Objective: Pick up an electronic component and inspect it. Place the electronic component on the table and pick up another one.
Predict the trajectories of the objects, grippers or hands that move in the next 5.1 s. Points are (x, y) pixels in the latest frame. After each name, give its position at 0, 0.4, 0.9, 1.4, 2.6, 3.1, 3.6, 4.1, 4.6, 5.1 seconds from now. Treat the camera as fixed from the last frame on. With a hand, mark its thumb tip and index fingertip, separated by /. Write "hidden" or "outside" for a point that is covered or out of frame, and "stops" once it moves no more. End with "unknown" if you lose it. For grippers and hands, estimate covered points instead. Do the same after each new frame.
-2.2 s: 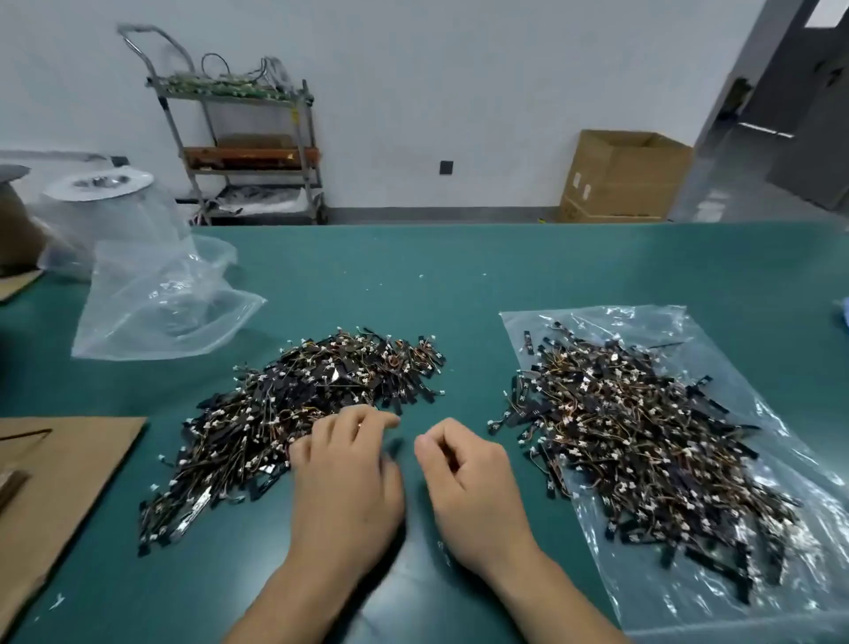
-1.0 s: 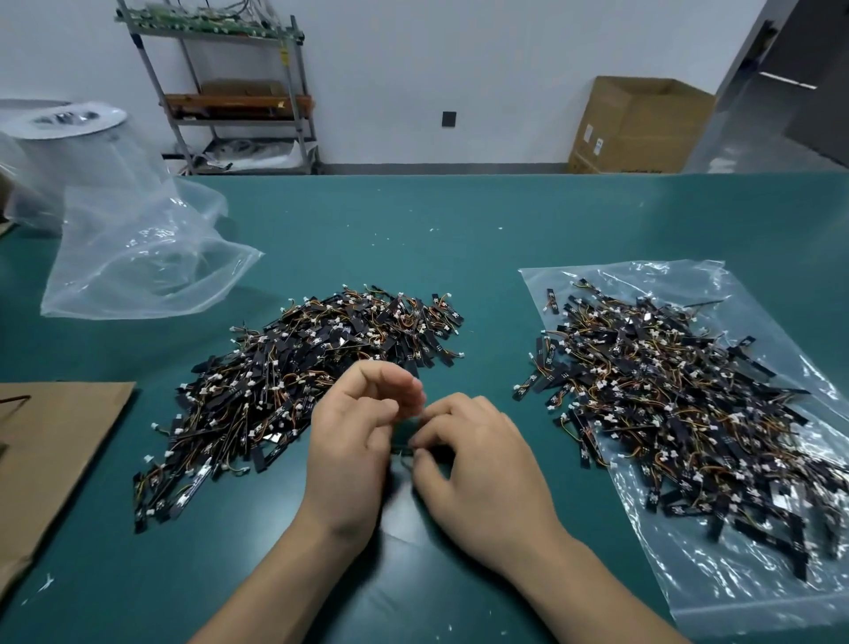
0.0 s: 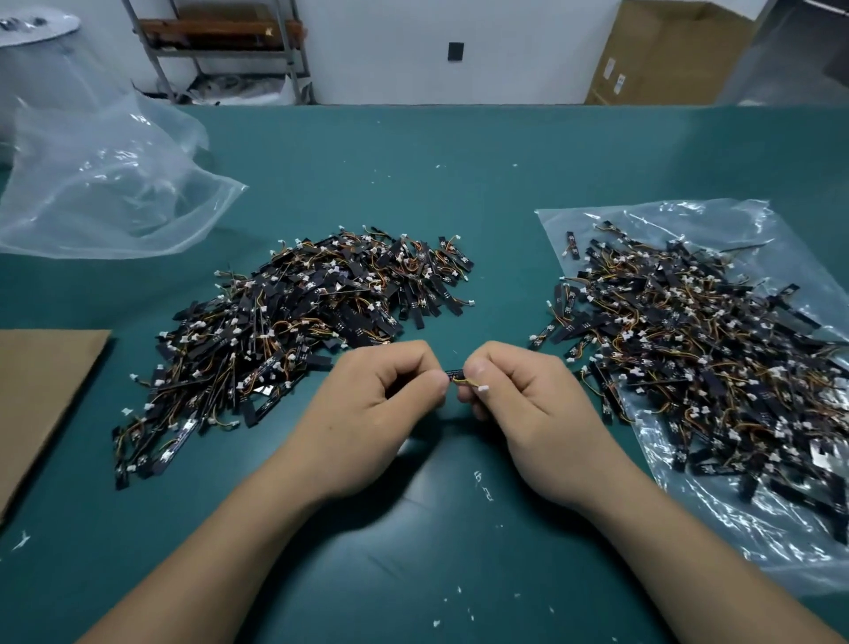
black circuit strip with orange wires: (455, 376) (452, 367) (451, 371) (448, 379) (446, 394) hidden hidden hidden hidden hidden
black circuit strip with orange wires: hidden hidden hidden hidden hidden (390, 321) (383, 335) (456, 358) (457, 357) (464, 358)
left hand: (446, 377)/(430, 411) (442, 365)/(432, 399) (439, 368)/(430, 401) (436, 374)/(426, 407) (434, 365)/(436, 397) (387, 362)/(383, 322) (365, 323)/(389, 305) (418, 353)/(444, 354) (455, 362)/(458, 358) (455, 372)/(463, 364)
right hand: (470, 363)/(473, 405) (469, 357)/(463, 396) (468, 367)/(465, 403) (461, 377)/(465, 413) (461, 392)/(488, 445) (460, 364)/(431, 363) (460, 370)/(441, 369) (471, 351)/(449, 364) (472, 356)/(465, 371) (488, 346)/(484, 392)

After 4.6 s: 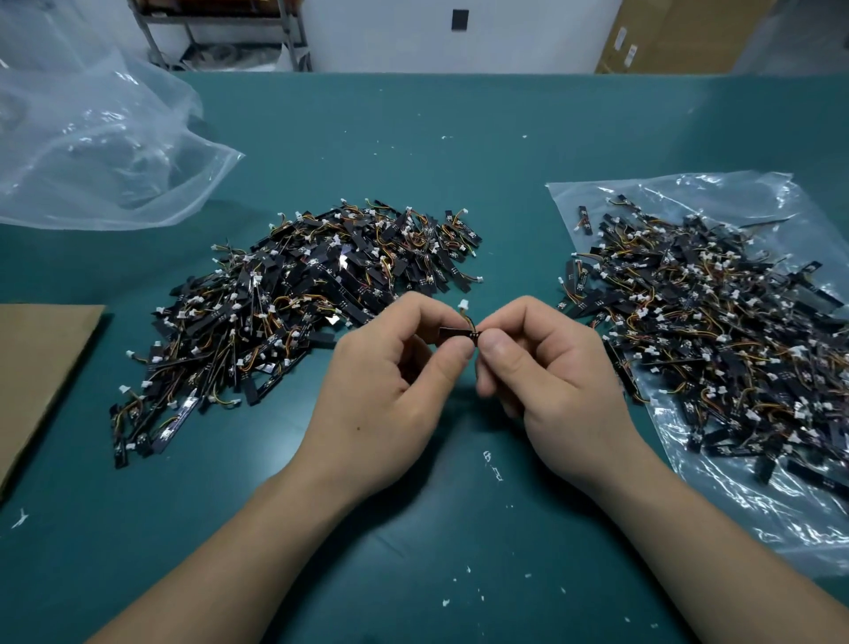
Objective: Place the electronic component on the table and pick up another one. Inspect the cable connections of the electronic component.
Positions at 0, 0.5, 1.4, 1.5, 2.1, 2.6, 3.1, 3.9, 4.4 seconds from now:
black circuit strip with orange wires: hidden hidden hidden hidden hidden hidden hidden (426, 345) (463, 344)
left hand: (466, 339)/(468, 334) (465, 349)/(473, 341) (456, 335)/(458, 371) (456, 337)/(457, 376) (455, 329)/(452, 371) (445, 326)/(436, 367) (449, 333)/(443, 375) (403, 354)/(433, 338) (443, 345)/(478, 333)
right hand: (483, 332)/(476, 348) (500, 321)/(495, 370) (490, 333)/(485, 368) (491, 335)/(488, 370) (487, 335)/(482, 369) (475, 333)/(471, 365) (482, 339)/(482, 373) (474, 327)/(460, 390) (475, 328)/(471, 366)

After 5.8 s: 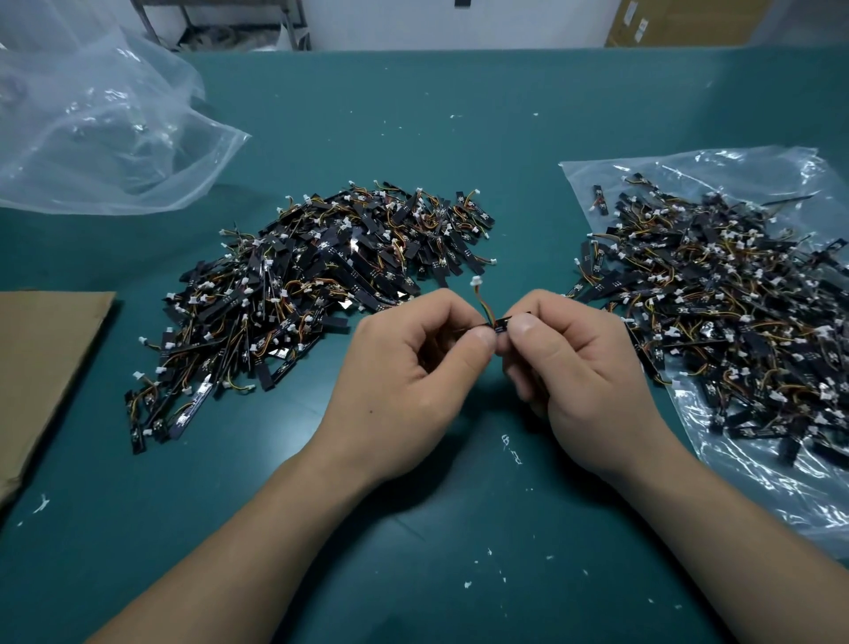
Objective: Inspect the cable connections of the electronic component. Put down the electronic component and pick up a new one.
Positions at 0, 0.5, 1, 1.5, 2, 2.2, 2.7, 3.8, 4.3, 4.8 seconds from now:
black circuit strip with orange wires: (500, 324) (491, 322) (482, 327) (487, 331) (487, 330) (479, 333) (477, 352) (508, 291) (678, 259) (678, 259)
left hand: (487, 325)/(488, 355) (474, 322)/(478, 348) (462, 323)/(468, 349) (467, 327)/(475, 352) (464, 322)/(467, 348) (455, 324)/(455, 350) (458, 337)/(452, 364) (421, 300)/(427, 331) (379, 350)/(429, 318) (433, 308)/(454, 285)
right hand: (517, 315)/(498, 352) (512, 315)/(504, 354) (499, 324)/(493, 362) (508, 326)/(498, 359) (507, 329)/(496, 366) (498, 329)/(489, 367) (486, 344)/(531, 392) (512, 318)/(507, 366) (498, 317)/(472, 310) (491, 320)/(475, 304)

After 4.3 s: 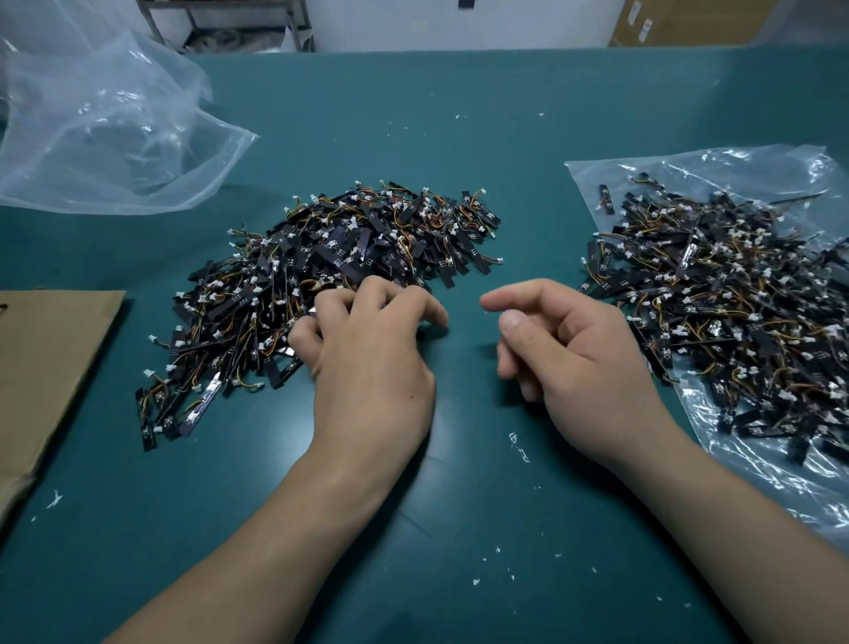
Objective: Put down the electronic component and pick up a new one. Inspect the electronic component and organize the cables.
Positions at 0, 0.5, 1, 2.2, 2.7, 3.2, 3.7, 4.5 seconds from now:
black circuit strip with orange wires: hidden (449, 298) (495, 327) (501, 299) (492, 316) (496, 322) (496, 319) (491, 326)
left hand: (386, 348)/(436, 316) (441, 306)/(462, 283) (471, 327)/(490, 319) (470, 303)/(470, 341) (466, 311)/(447, 353) (474, 325)/(458, 360) stops
right hand: (506, 315)/(480, 309) (499, 319)/(483, 303) (519, 295)/(501, 342) (511, 310)/(494, 343) (513, 304)/(494, 348) (512, 308)/(502, 357) (520, 303)/(495, 336) (505, 320)/(494, 330)

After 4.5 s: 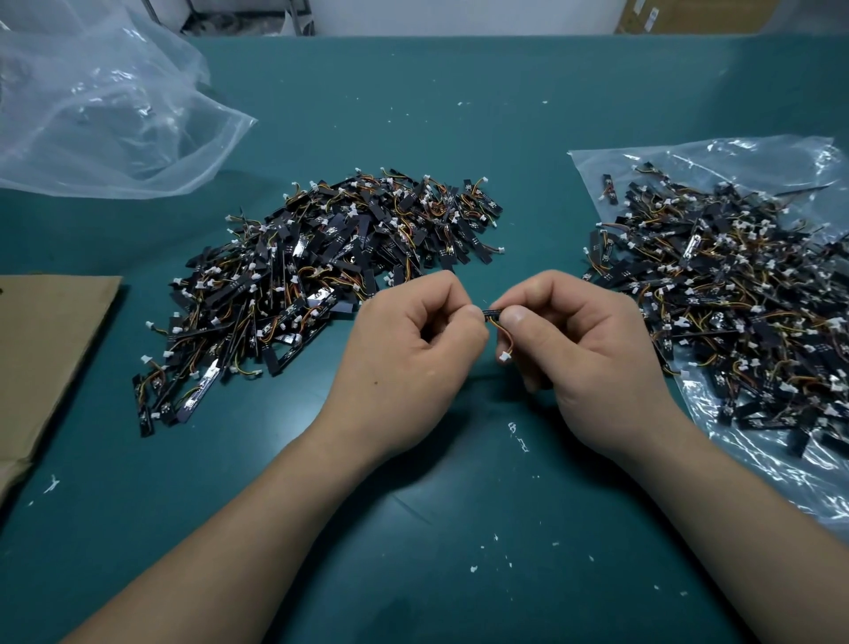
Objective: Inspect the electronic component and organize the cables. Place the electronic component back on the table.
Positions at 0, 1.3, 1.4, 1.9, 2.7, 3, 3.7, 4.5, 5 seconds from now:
black circuit strip with orange wires: (492, 315) (503, 310) (502, 311) (496, 313) (490, 333) (492, 328) hidden hidden hidden
black circuit strip with orange wires: hidden hidden hidden hidden hidden hidden (436, 312) (502, 315) (489, 297)
left hand: (471, 309)/(453, 345) (479, 304)/(489, 337) (480, 309)/(490, 339) (487, 325)/(497, 349) (470, 333)/(462, 363) (470, 303)/(498, 295) (417, 314)/(437, 299) (488, 285)/(486, 300) (470, 302)/(463, 268)
right hand: (507, 309)/(495, 319) (510, 321)/(497, 313) (511, 322)/(503, 314) (512, 318)/(497, 314) (510, 319)/(530, 372) (517, 310)/(551, 380) (493, 314)/(480, 322) (522, 286)/(491, 336) (518, 280)/(511, 324)

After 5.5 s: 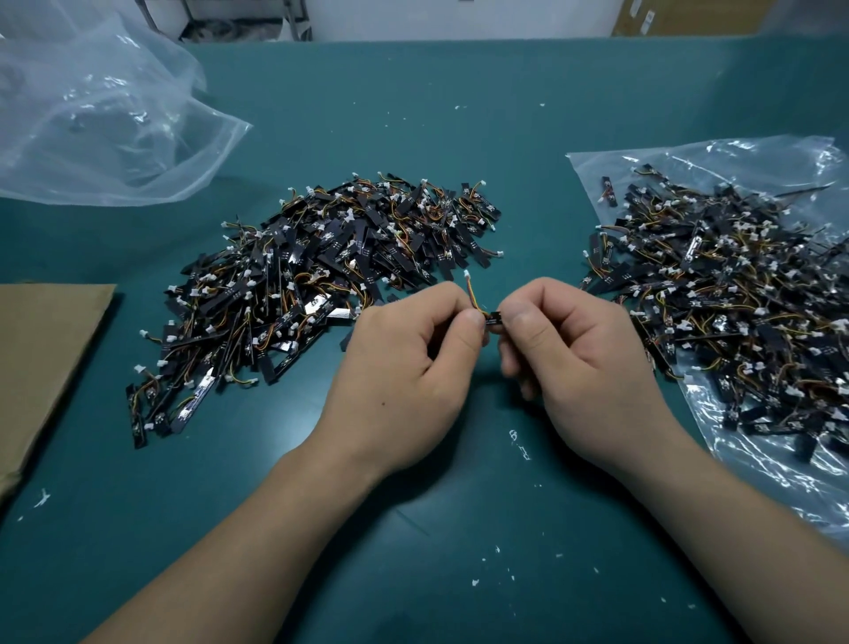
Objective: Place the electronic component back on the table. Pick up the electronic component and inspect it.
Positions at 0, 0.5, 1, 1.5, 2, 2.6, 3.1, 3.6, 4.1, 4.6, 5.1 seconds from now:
left hand: (471, 309)/(465, 347) (471, 308)/(464, 349) (473, 309)/(486, 344) (476, 314)/(484, 349) (475, 313)/(487, 345) (472, 315)/(485, 349) (474, 312)/(484, 349) (473, 315)/(486, 350) (478, 319)/(482, 355) stops
right hand: (509, 295)/(503, 337) (501, 304)/(490, 341) (508, 305)/(497, 336) (509, 308)/(502, 340) (510, 311)/(506, 342) (509, 312)/(504, 344) (510, 313)/(503, 342) (512, 316)/(511, 347) stops

